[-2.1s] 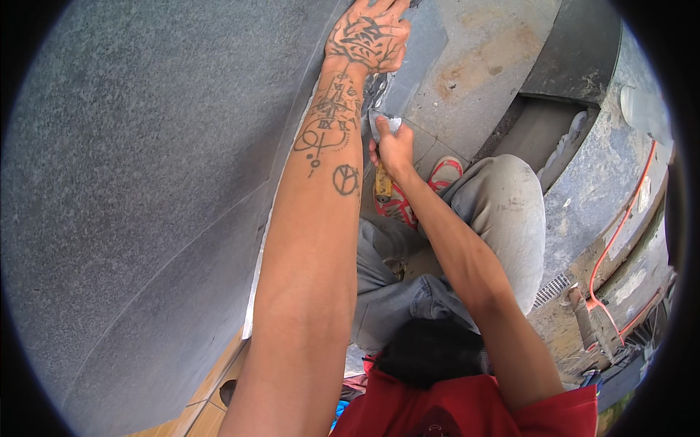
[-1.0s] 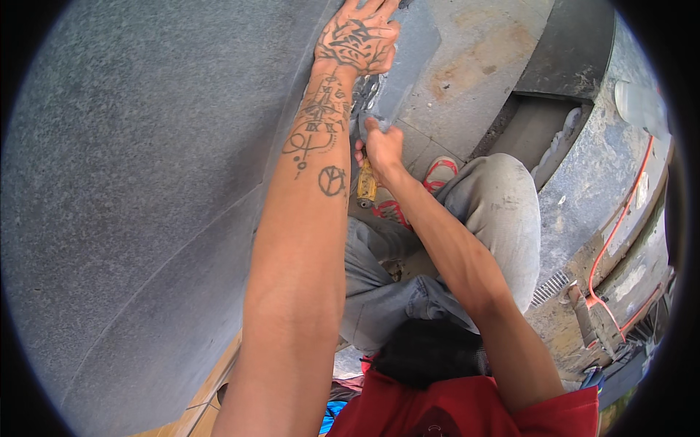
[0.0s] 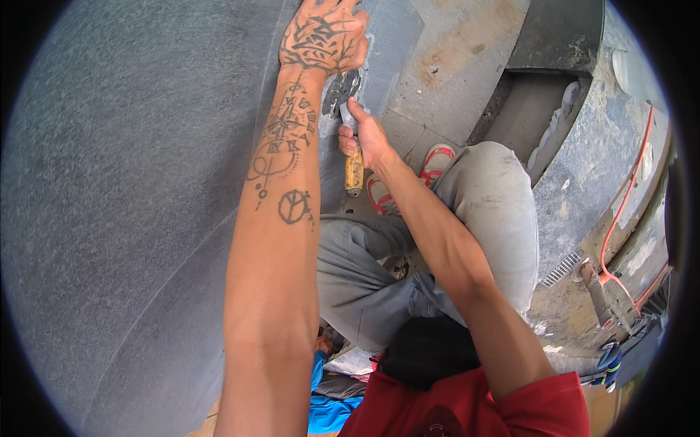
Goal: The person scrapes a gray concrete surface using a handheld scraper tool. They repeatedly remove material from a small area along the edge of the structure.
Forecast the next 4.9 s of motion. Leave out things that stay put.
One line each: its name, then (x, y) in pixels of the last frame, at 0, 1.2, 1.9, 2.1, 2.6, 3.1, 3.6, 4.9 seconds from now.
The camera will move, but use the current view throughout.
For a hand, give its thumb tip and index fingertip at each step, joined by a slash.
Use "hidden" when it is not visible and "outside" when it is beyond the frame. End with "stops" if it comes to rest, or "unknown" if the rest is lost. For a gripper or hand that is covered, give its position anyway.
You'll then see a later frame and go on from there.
metal scraper with yellow handle: (352, 147) (353, 146) (352, 147) (354, 141) (368, 113) (372, 98) (371, 98) (409, 113)
left hand: (360, 37)/(355, 20) (364, 37)/(357, 17) (360, 40)/(355, 19) (361, 39)/(355, 20) (361, 40)/(355, 17) (365, 37)/(358, 17) (368, 36)/(362, 14) (412, 111)/(402, 95)
right hand: (353, 96)/(347, 118) (356, 90)/(348, 111) (350, 103)/(360, 103) (351, 97)/(361, 96) (350, 96)/(360, 94) (354, 97)/(362, 84) (359, 96)/(362, 82) (354, 103)/(354, 95)

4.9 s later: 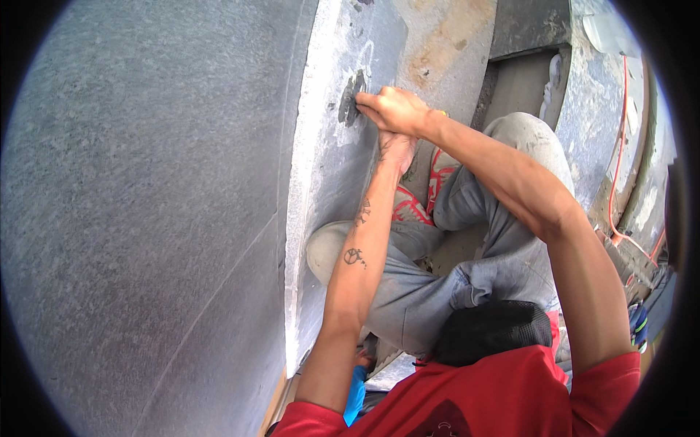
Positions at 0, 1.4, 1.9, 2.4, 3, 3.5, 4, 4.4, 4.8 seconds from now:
metal scraper with yellow handle: (413, 114) (372, 129) (396, 64) (385, 126) (380, 130) (378, 141) (374, 129) (383, 129) (382, 136)
left hand: (416, 111)/(402, 98) (384, 145)/(378, 152) (416, 99)/(399, 90) (404, 147)/(404, 147) (406, 137)/(409, 145) (402, 152)/(406, 155) (393, 138)/(389, 147) (407, 133)/(408, 141) (409, 143)/(409, 147)
right hand: (360, 112)/(358, 105) (358, 92)/(365, 94) (393, 34)/(391, 45) (368, 96)/(379, 89) (357, 106)/(360, 99) (355, 112)/(360, 107) (358, 94)/(364, 97) (357, 100)/(360, 97) (356, 112)/(356, 110)

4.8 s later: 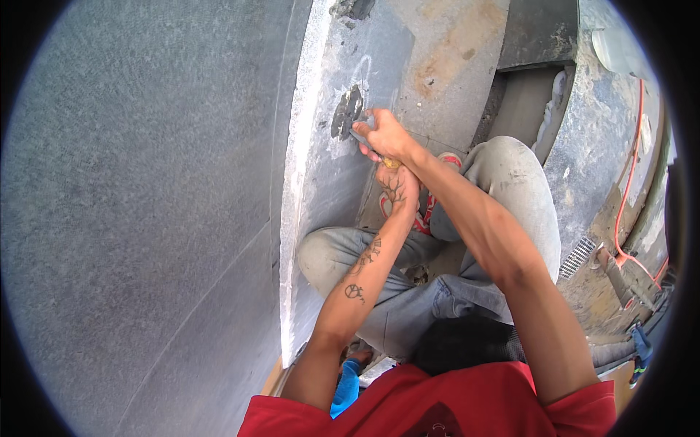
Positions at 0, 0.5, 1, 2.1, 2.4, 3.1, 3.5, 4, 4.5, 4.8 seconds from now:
metal scraper with yellow handle: (380, 149) (377, 149) (366, 152) (378, 131) (380, 134) (380, 151) (375, 150) (374, 152) stops
left hand: (406, 156)/(406, 160) (403, 150)/(404, 159) (382, 158)/(376, 160) (402, 135)/(396, 136) (406, 136)/(403, 145) (405, 151)/(405, 160) (402, 158)/(399, 166) (401, 156)/(400, 168) (399, 160)/(398, 171) (396, 151)/(392, 158)
right hand: (355, 124)/(357, 121) (363, 136)/(363, 138) (357, 132)/(354, 135) (365, 113)/(375, 120) (361, 108)/(372, 126) (360, 123)/(371, 144) (360, 119)/(371, 140) (359, 122)/(370, 144) stops

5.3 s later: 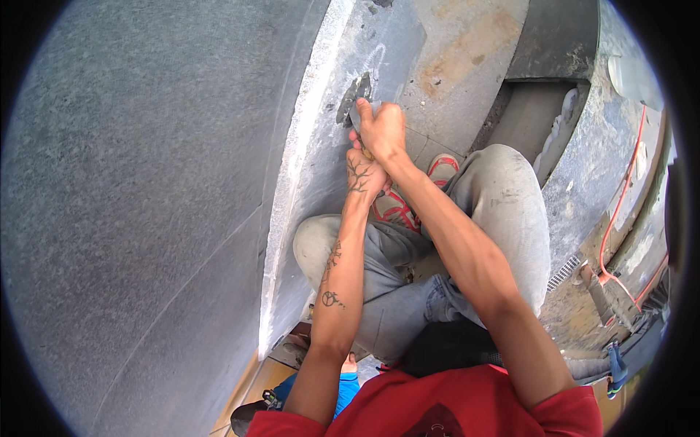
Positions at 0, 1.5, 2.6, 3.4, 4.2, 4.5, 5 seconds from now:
metal scraper with yellow handle: (366, 140) (375, 145) (363, 137) (377, 125) (372, 153) (362, 152) (361, 159)
left hand: (395, 141)/(385, 146) (402, 141)/(405, 158) (386, 142)/(381, 150) (400, 129)/(396, 140) (391, 154)/(389, 167) (380, 167)/(375, 171) (368, 180)/(364, 173)
right hand: (359, 102)/(363, 130) (359, 111)/(370, 137) (366, 94)/(363, 122) (367, 83)/(376, 111) (357, 116)/(364, 139) (353, 124)/(356, 141) (353, 115)/(356, 132)

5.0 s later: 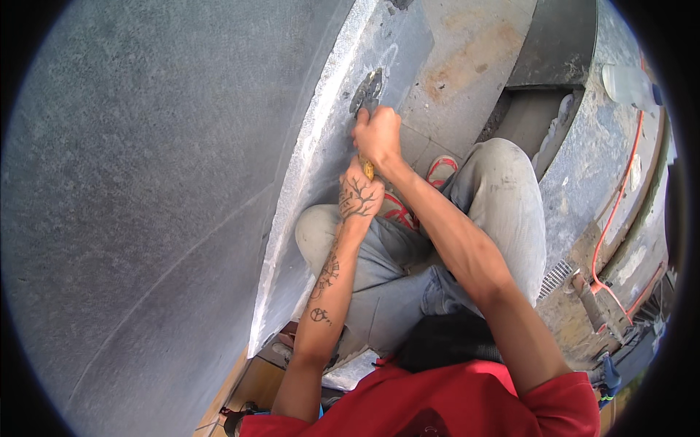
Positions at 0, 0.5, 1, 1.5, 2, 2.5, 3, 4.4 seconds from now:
metal scraper with yellow handle: (367, 151) (370, 147) (365, 131) (360, 126) (373, 121) (362, 125) (363, 121) (369, 120)
left hand: (374, 171)/(369, 165) (382, 173)/(382, 162) (372, 161)/(364, 153) (363, 149)/(365, 159) (383, 144)/(377, 153) (367, 146)/(367, 153) (365, 147)/(368, 159) (372, 142)/(373, 155)
right hand: (363, 109)/(364, 125) (364, 109)/(370, 114) (371, 99)/(359, 123) (358, 102)/(352, 119) (373, 90)/(367, 111) (366, 100)/(356, 118) (361, 100)/(355, 117) (370, 101)/(364, 121)

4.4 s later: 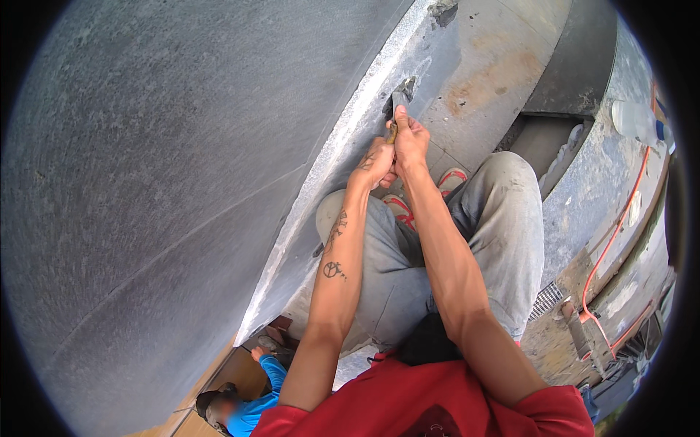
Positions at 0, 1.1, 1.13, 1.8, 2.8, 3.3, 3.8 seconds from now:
metal scraper with yellow handle: (395, 123) (400, 121) (400, 121) (406, 115) (429, 123) (404, 169) (401, 166)
left hand: (395, 144)/(395, 156) (397, 135)/(400, 153) (397, 136)/(400, 153) (401, 135)/(402, 150) (420, 143)/(414, 160) (392, 177)/(386, 185) (393, 176)/(387, 182)
right hand: (398, 106)/(390, 124) (403, 105)/(396, 123) (403, 105)/(396, 123) (413, 99)/(403, 114) (438, 89)/(444, 96) (388, 102)/(400, 102) (387, 97)/(394, 99)

